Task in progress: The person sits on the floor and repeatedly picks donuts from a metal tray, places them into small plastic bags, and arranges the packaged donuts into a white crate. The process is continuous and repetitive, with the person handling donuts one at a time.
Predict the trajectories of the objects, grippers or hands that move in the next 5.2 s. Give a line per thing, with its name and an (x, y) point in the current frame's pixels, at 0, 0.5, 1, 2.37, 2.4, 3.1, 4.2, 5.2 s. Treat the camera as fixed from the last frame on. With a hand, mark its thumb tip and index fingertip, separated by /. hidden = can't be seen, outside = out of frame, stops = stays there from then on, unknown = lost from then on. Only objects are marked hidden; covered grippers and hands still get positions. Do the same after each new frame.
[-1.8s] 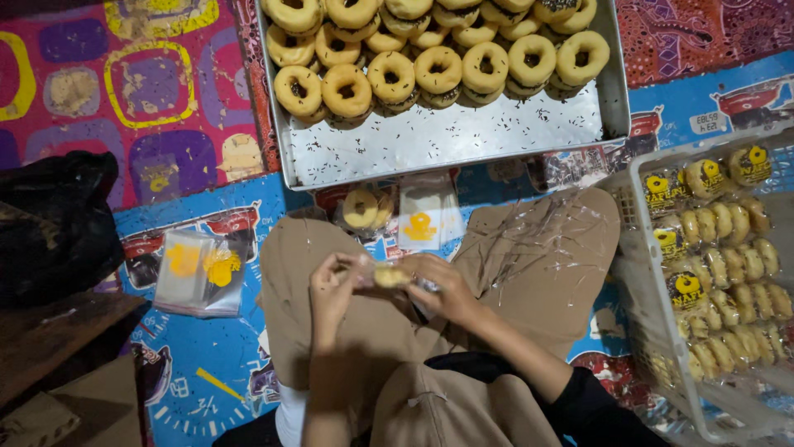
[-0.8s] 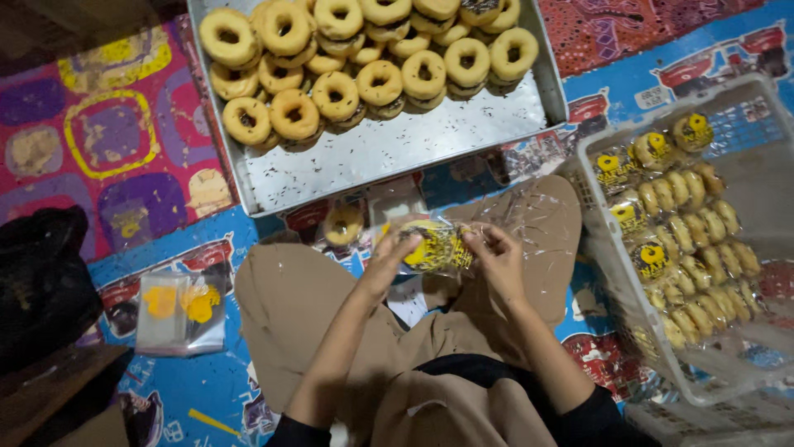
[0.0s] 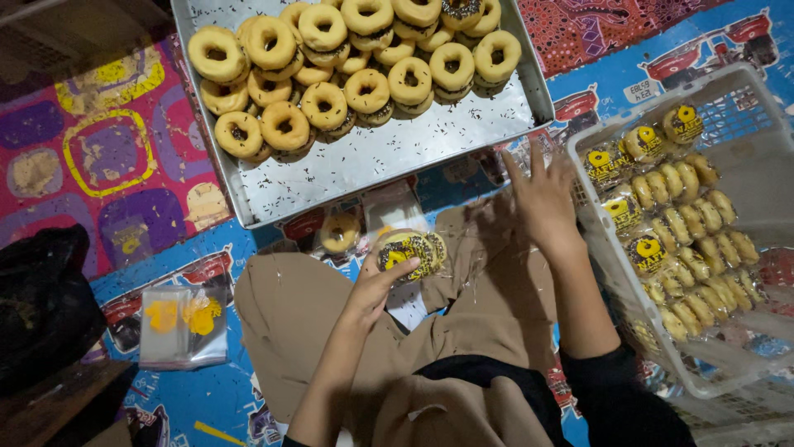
bagged donut with yellow label: (403, 257) (409, 255) (430, 271) (683, 290) (681, 291) (658, 304) stops
bagged donut bunch: (339, 232) (339, 232) (339, 232) (357, 236) (371, 238) (690, 343) (679, 354) (679, 354)
clear bag with yellow logo: hidden hidden hidden hidden hidden hidden (397, 231) (382, 248)
left hand: (416, 262)/(407, 233) (427, 266)/(413, 234) (435, 277)/(417, 240) (377, 254)/(359, 226) (392, 263)/(375, 229) (514, 275)/(465, 215) (357, 295)/(362, 290) (192, 309)/(184, 342)
right hand: (493, 217)/(498, 157) (481, 205)/(473, 181) (443, 285)/(427, 250) (670, 278)/(701, 251) (633, 286)/(666, 251) (667, 344)/(725, 339) (665, 289)/(681, 265) (384, 225)/(383, 212)

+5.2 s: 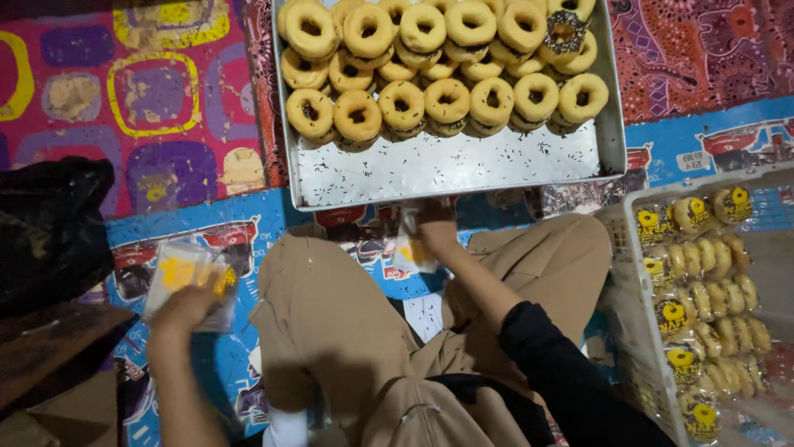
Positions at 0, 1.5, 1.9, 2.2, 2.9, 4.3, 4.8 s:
chocolate sprinkle donut: (357, 115) (357, 115) (347, 106) (371, 155) (406, 287) (428, 286) (438, 287)
clear bag with yellow logo: (413, 246) (453, 235) (286, 275) (301, 269) (374, 269) (430, 290) (441, 290)
left hand: (220, 269)/(202, 300) (392, 269)/(396, 229) (263, 276)/(270, 266) (280, 270)/(294, 255) (358, 262)/(356, 228) (387, 273)/(368, 255) (451, 347)/(449, 336)
right hand: (419, 224)/(422, 210) (426, 296)/(435, 236) (332, 126)/(364, 88) (366, 181)/(382, 139) (425, 309)/(436, 276) (442, 320)/(442, 308) (476, 333)/(471, 314)

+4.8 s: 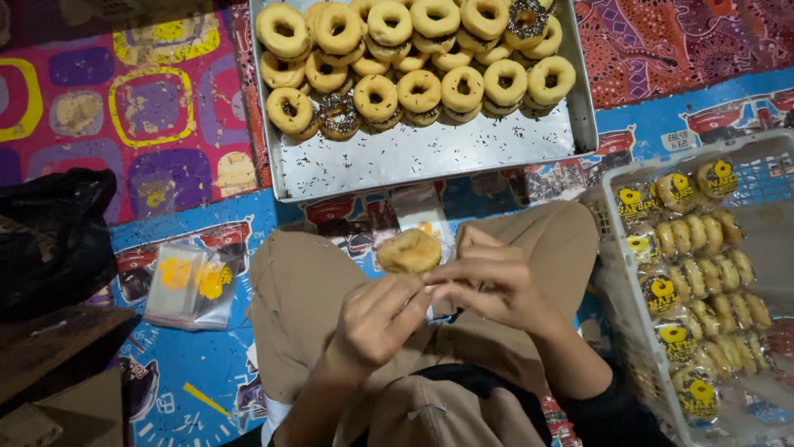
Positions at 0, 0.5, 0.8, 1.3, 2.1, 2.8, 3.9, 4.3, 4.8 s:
chocolate sprinkle donut: (409, 252) (364, 290) (345, 267) (331, 277) (367, 230) stops
chocolate sprinkle donut: (376, 97) (376, 97) (376, 97) (376, 97) (376, 97) (376, 97) (388, 256) (347, 255) (429, 331)
clear bag with yellow logo: (409, 252) (365, 294) (345, 264) (331, 279) (367, 231) stops
clear bag with yellow logo: hidden (422, 226) (422, 226) (422, 226) (422, 230) (439, 223) (327, 250) (332, 249) (428, 333)
left hand: (423, 306)/(419, 295) (344, 273)/(344, 279) (322, 238)/(319, 241) (316, 289)/(314, 294) (354, 238)/(344, 240) (448, 239)/(454, 228) (299, 254)/(317, 236) (330, 250)/(324, 218) (416, 275)/(411, 273)
right hand: (447, 294)/(441, 275) (462, 226)/(456, 196) (362, 239)/(361, 236) (393, 271)/(400, 266) (433, 215)/(433, 202) (444, 247)/(434, 235) (408, 264)/(411, 231) (389, 281)/(379, 246) (442, 281)/(436, 256)

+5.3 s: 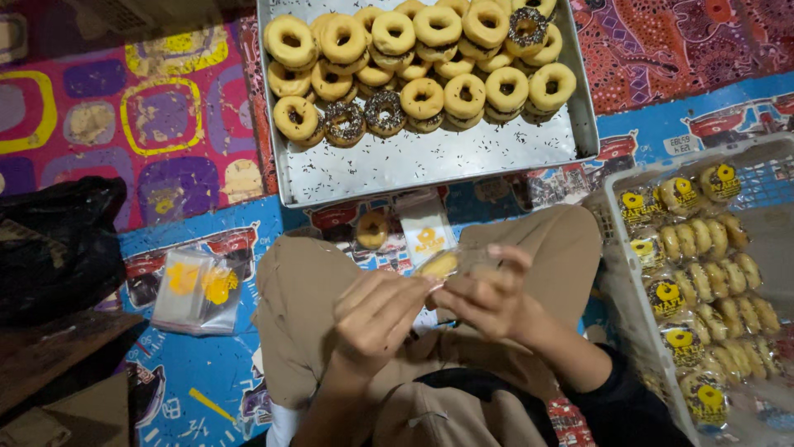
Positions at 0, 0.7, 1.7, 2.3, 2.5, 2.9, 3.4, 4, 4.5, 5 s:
chocolate sprinkle donut: (438, 266) (343, 296) (373, 228) stops
chocolate sprinkle donut: (422, 98) (422, 98) (422, 98) (416, 98) (417, 114) (395, 236) (338, 245) (434, 314) (417, 272) (345, 270)
clear bag with yellow logo: (438, 266) (343, 296) (373, 228) stops
clear bag with yellow logo: (427, 233) (427, 233) (469, 211) (296, 258) (307, 239) (335, 239) (322, 248) (434, 315) (417, 272) (345, 266)
left hand: (425, 289)/(421, 281) (326, 302)/(325, 306) (466, 258)/(472, 243) (269, 253)/(272, 230) (273, 240)/(283, 218) (314, 239)/(315, 205) (343, 248)/(318, 191) (412, 268)/(412, 264) (399, 301)/(394, 287) (315, 234)/(314, 238)
right hand: (452, 280)/(446, 273) (365, 294)/(365, 300) (470, 254)/(465, 225) (404, 105)/(427, 70) (403, 135)/(424, 111) (405, 253)/(414, 224) (384, 264)/(368, 221) (435, 275)/(428, 241) (440, 276)/(434, 267) (361, 254)/(356, 227)

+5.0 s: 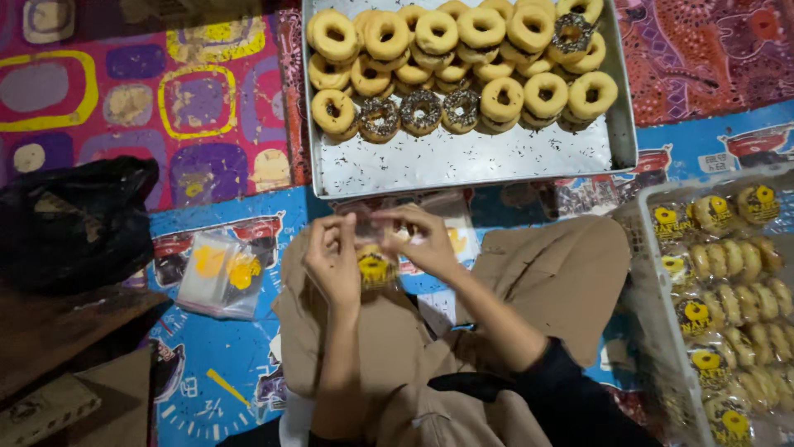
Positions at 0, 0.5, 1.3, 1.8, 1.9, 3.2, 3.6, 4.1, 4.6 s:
chocolate sprinkle donut: (373, 264) (376, 256) (397, 230) stops
chocolate sprinkle donut: (502, 98) (502, 98) (502, 98) (503, 94) (499, 98) (474, 314) (454, 275) (379, 306) (341, 291)
clear bag with yellow logo: (373, 261) (376, 257) (397, 230) stops
clear bag with yellow logo: hidden hidden (494, 235) (346, 227) (336, 235) (476, 319) (456, 277) (379, 303) (341, 292)
left hand: (348, 227)/(345, 230) (355, 262)/(352, 265) (497, 255)/(500, 240) (315, 223)/(328, 216) (307, 228)/(322, 220) (441, 286)/(428, 279) (434, 307)/(429, 294) (352, 247)/(354, 249) (323, 304)/(320, 304)
right hand: (390, 250)/(386, 223) (429, 243)/(430, 239) (488, 265)/(486, 250) (491, 133)/(475, 116) (489, 106)/(487, 93) (476, 275)/(470, 267) (448, 313)/(444, 300) (426, 270)/(413, 254) (391, 305)/(401, 298)

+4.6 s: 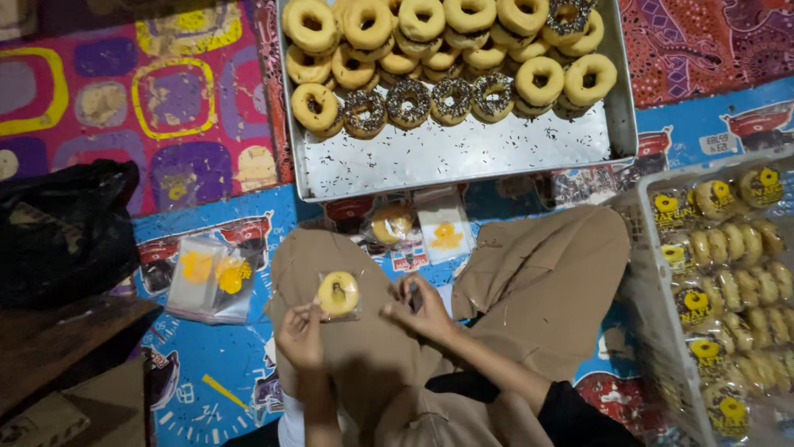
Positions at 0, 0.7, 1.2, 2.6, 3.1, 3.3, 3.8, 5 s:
chocolate sprinkle donut: hidden hidden (409, 223) (389, 222) (398, 220) (456, 235) (627, 269) (742, 312)
chocolate sprinkle donut: (392, 223) (406, 227) (482, 248) hidden hidden hidden hidden hidden
chocolate sprinkle donut: (337, 293) (465, 255) (496, 267) hidden hidden (731, 250) stops
clear bag with yellow logo: hidden hidden (409, 223) (389, 222) (398, 220) (456, 235) (627, 269) (742, 312)
clear bag with yellow logo: (392, 223) (406, 227) (482, 248) hidden hidden hidden hidden hidden
clear bag with yellow logo: (337, 294) (462, 255) (492, 270) hidden hidden (731, 250) stops
left hand: (320, 304)/(317, 303) (409, 244)/(402, 213) (468, 250)/(472, 234) (382, 241)/(377, 221) (399, 241)/(387, 215) (452, 258)/(447, 223) (535, 253)/(549, 251) (368, 270)/(360, 256)
right hand: (389, 305)/(399, 296) (476, 271)/(488, 235) (521, 261)/(534, 248) (699, 198)/(731, 179) (683, 189)/(733, 172) (636, 227)/(679, 187) (603, 289)/(647, 253) (423, 207)/(417, 179)

